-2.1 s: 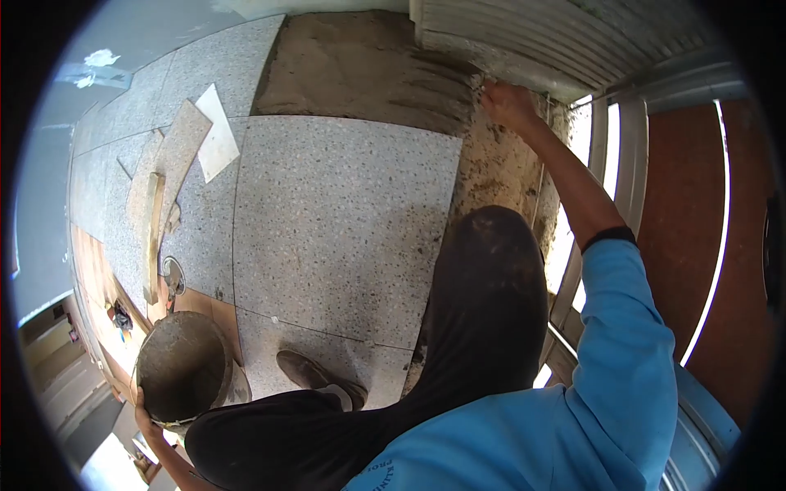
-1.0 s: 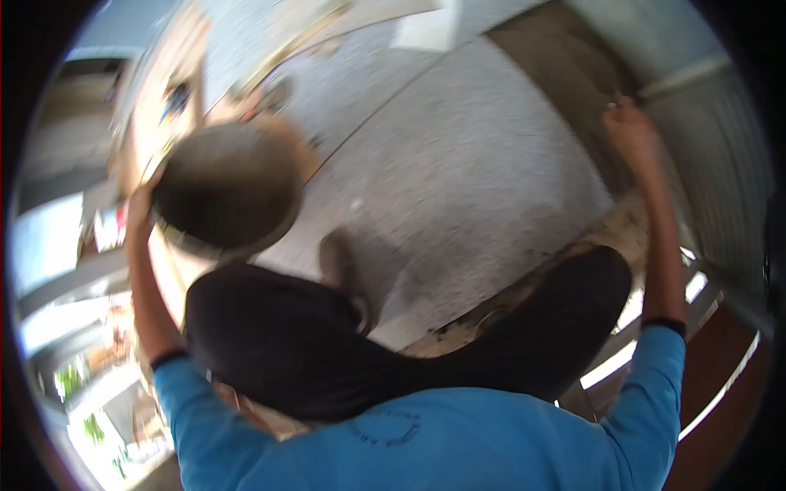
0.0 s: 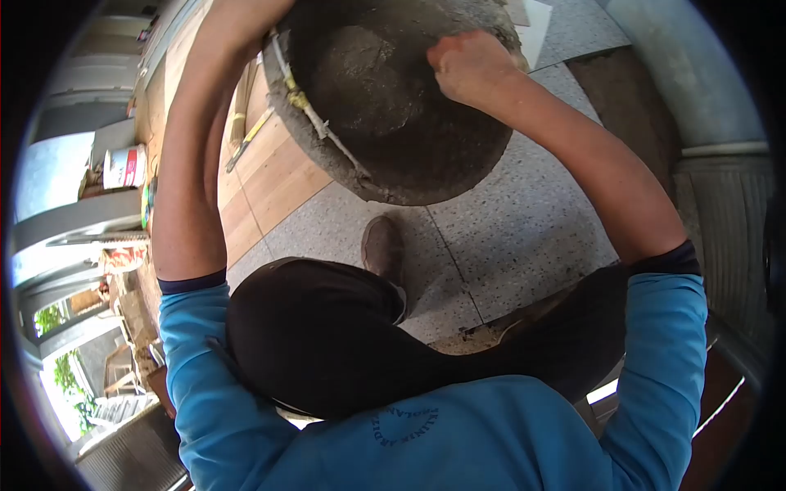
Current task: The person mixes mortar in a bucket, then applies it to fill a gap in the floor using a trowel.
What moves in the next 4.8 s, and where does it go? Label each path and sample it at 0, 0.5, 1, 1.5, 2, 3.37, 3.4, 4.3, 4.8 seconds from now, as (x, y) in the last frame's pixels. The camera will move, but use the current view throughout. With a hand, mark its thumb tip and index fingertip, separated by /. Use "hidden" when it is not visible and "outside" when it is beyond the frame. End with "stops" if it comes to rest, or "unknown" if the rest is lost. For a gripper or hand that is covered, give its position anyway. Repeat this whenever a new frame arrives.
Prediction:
mortar-stained bucket: (391, 88) (561, 103) (605, 50) (570, 15) (431, 6) (343, 92) (341, 93) (302, 114) (286, 124)
wooden-handled trowel: (430, 59) (526, 126) (597, 92) (717, 131) (681, 128) (624, 104) (625, 104) (633, 106) (626, 96)
left hand: outside outside outside outside outside (238, 46)/(243, 49) (234, 51)/(240, 55) unknown
right hand: (443, 70)/(445, 70) (542, 126)/(545, 133) (603, 108)/(610, 126) (724, 145)/(720, 157) (689, 133)/(687, 138) (624, 110)/(625, 118) (624, 111)/(625, 119) (640, 112)/(646, 124) (635, 105)/(638, 101)

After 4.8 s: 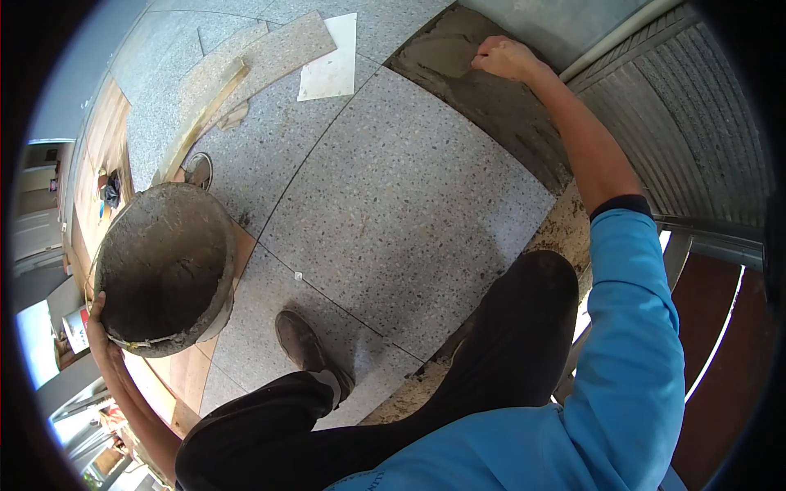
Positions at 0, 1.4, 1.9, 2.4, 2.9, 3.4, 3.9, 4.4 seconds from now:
wooden-handled trowel: (462, 59) (534, 91) (504, 61) (493, 54) (487, 44) (484, 39) (483, 36) (487, 31)
left hand: (102, 294)/(109, 289) (99, 277)/(107, 274) stops
right hand: (475, 63)/(479, 55) (550, 100)/(552, 106) (517, 68)/(523, 68) (503, 64)/(511, 66) (493, 44)/(502, 50) (491, 49)/(503, 53) (495, 49)/(499, 50) (488, 28)/(495, 43)

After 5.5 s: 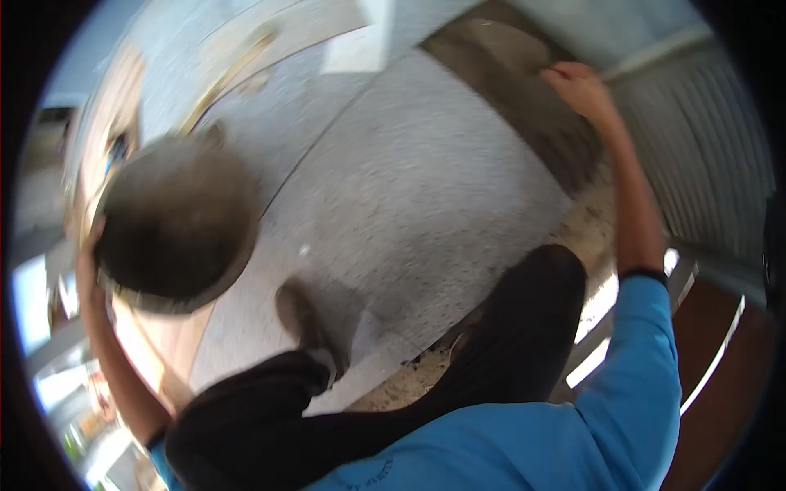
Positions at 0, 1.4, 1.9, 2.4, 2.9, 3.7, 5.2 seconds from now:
mortar-stained bucket: (176, 221) (174, 264) (173, 235) (181, 164) (166, 202) (165, 287) (166, 301)
wooden-handled trowel: (532, 59) (224, 257) (208, 248) (298, 122) (518, 33) (515, 63) (490, 52)
left hand: (98, 224)/(107, 217) (115, 218)/(118, 212) (89, 225)/(92, 217) (78, 191)/(90, 184) (84, 252)/(95, 240) (110, 330)/(116, 322) (115, 342)/(125, 332)
right hand: (545, 71)/(553, 69) (224, 253)/(231, 237) (216, 247)/(226, 225) (331, 122)/(363, 120) (531, 41)/(540, 48) (528, 69)/(536, 79) (505, 52)/(510, 46)

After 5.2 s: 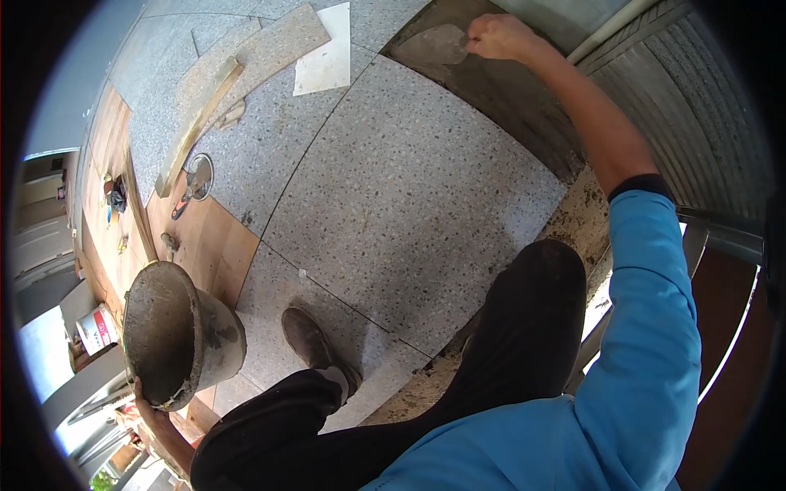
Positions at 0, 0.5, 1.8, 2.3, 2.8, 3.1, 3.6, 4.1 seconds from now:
wooden-handled trowel: (456, 45) (457, 45) (469, 73) (522, 115) (479, 63) (521, 76) (524, 93) (539, 96)
left hand: (137, 378)/(145, 368) (136, 377)/(144, 368) (127, 364)/(135, 359) (139, 375)/(141, 355) (126, 362)/(133, 349) (122, 358)/(132, 349) (123, 353)/(134, 346) unknown
right hand: (471, 44)/(475, 35) (473, 49)/(479, 42) (484, 81)/(493, 83) (538, 127)/(545, 130) (494, 70)/(499, 68) (517, 89)/(517, 88) (519, 85)/(518, 85) (535, 104)/(534, 107)

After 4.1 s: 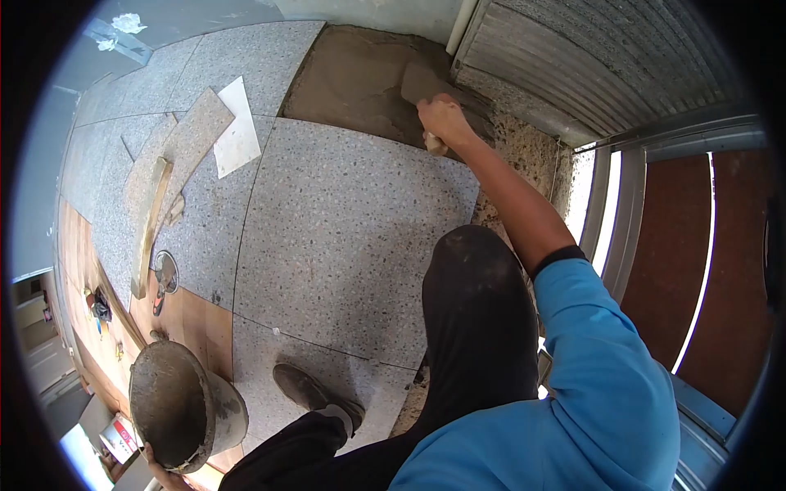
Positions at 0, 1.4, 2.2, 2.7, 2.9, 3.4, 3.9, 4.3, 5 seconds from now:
mortar-stained bucket: hidden (181, 401) (183, 379) (176, 348) (187, 334) (186, 302) (163, 251) (160, 260) (170, 280)
wooden-handled trowel: (425, 98) (462, 119) (149, 316) (187, 263) (202, 282) (223, 296) (286, 141) (466, 103) (198, 203)
right hand: (422, 107)/(424, 110) (470, 129)/(478, 134) (161, 344)/(155, 337) (192, 306)/(186, 296) (201, 317)/(203, 305) (213, 331)/(218, 316) (290, 197)/(306, 173) (480, 115)/(483, 109) (196, 253)/(196, 240)

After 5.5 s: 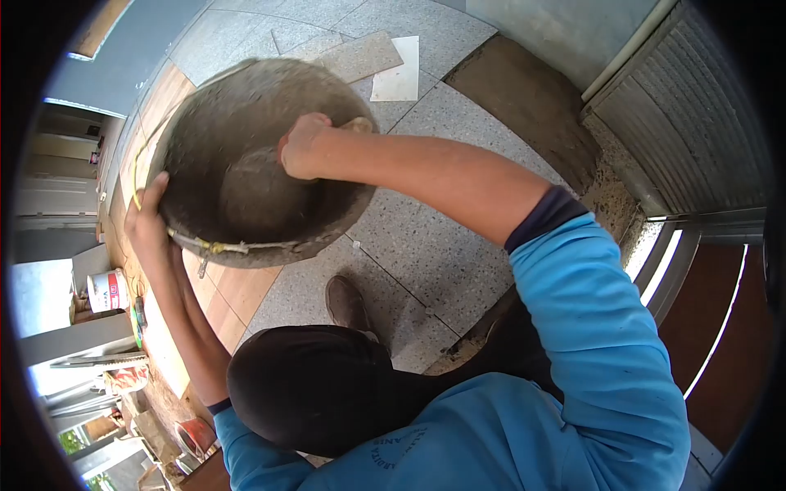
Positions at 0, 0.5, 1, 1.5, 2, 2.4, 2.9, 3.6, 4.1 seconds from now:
mortar-stained bucket: (264, 163) (203, 279) (213, 337) (187, 286) (181, 292) stops
wooden-handled trowel: (289, 153) (233, 252) (191, 309) (181, 258) (188, 263) stops
left hand: (161, 176)/(157, 195) (156, 322)/(159, 316) (204, 393)/(204, 383) (184, 341)/(198, 332) outside outside outside outside outside
right hand: (312, 161)/(307, 161) (414, 115)/(406, 105) (444, 150)/(437, 140) (344, 138)/(339, 134) (614, 290)/(610, 279) (578, 201)/(577, 207) (105, 322)/(152, 317) (60, 265)/(70, 264) (88, 373)/(95, 376)

